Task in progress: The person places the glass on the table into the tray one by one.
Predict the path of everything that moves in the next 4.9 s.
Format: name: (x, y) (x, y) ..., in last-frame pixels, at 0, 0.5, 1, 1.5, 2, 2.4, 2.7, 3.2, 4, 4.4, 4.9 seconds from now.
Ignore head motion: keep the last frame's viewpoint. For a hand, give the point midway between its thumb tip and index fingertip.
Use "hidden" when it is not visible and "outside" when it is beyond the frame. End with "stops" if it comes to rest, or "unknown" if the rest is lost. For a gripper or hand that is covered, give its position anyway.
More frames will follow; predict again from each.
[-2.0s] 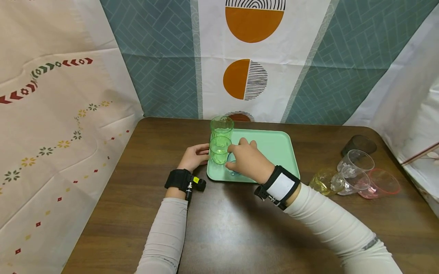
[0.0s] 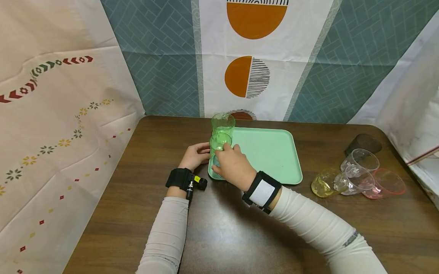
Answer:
right hand: (212, 162) (212, 162) (216, 159) (231, 156) (252, 149) (280, 143) (300, 145) (318, 159) (317, 175) stops

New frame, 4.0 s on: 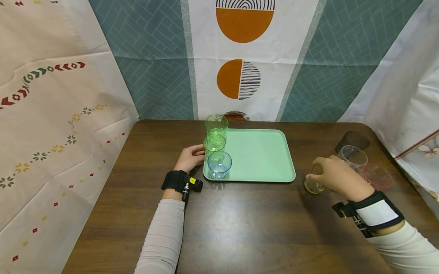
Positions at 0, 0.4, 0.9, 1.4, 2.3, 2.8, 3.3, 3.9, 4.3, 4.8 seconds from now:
yellow glass: (316, 180) (317, 180) (317, 179) (316, 179) (296, 156) (279, 145) (263, 138) (243, 134) (238, 133) (237, 132)
right hand: (308, 172) (310, 174) (310, 174) (305, 174) (287, 152) (270, 142) (254, 135) (236, 131) (231, 130) (229, 128)

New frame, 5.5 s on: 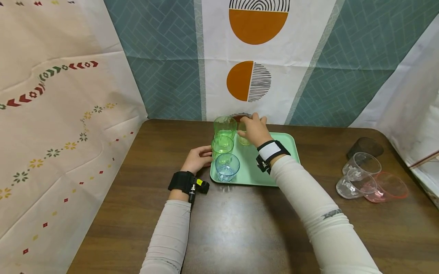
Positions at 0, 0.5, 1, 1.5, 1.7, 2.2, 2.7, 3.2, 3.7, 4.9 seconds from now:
dark gray glass: (365, 148) (365, 148) (365, 148) (365, 148) (365, 148) (365, 148) (365, 148) (365, 148) (365, 148) (350, 150)
right hand: (237, 126) (237, 125) (236, 125) (238, 125) (245, 123) (281, 122) (317, 125) (349, 134) (362, 140) (354, 139)

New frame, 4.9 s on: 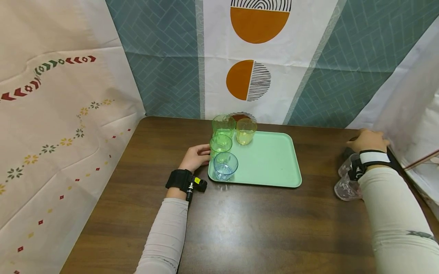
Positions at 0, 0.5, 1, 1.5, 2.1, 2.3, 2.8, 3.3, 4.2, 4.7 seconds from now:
dark gray glass: (350, 151) (350, 149) (338, 143) (323, 139) (309, 136) (305, 136) (293, 138) (284, 140) (267, 144) (257, 145)
right hand: (352, 141) (348, 138) (335, 134) (319, 128) (304, 126) (301, 126) (290, 127) (279, 130) (261, 135) (251, 136)

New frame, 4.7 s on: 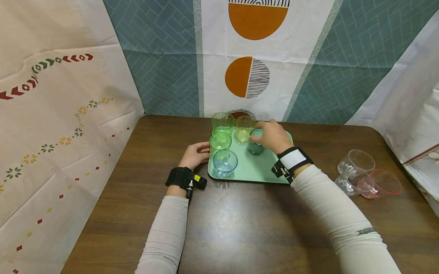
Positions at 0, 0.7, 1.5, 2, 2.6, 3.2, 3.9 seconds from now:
dark gray glass: (257, 142) (246, 145) stops
right hand: (250, 133) (238, 136) (235, 137) (250, 134) (273, 135) (296, 137) (328, 140)

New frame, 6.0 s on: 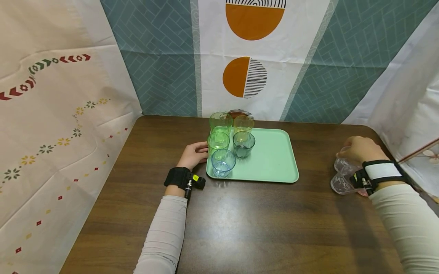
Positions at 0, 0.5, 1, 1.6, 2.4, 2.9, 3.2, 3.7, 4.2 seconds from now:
clear glass: (348, 159) (339, 156) (324, 151) (305, 150) (281, 153) (270, 158) (264, 160) (254, 164) (245, 165)
right hand: (340, 153) (328, 148) (312, 144) (296, 143) (275, 143) (263, 149) (257, 153) (246, 157) (237, 159)

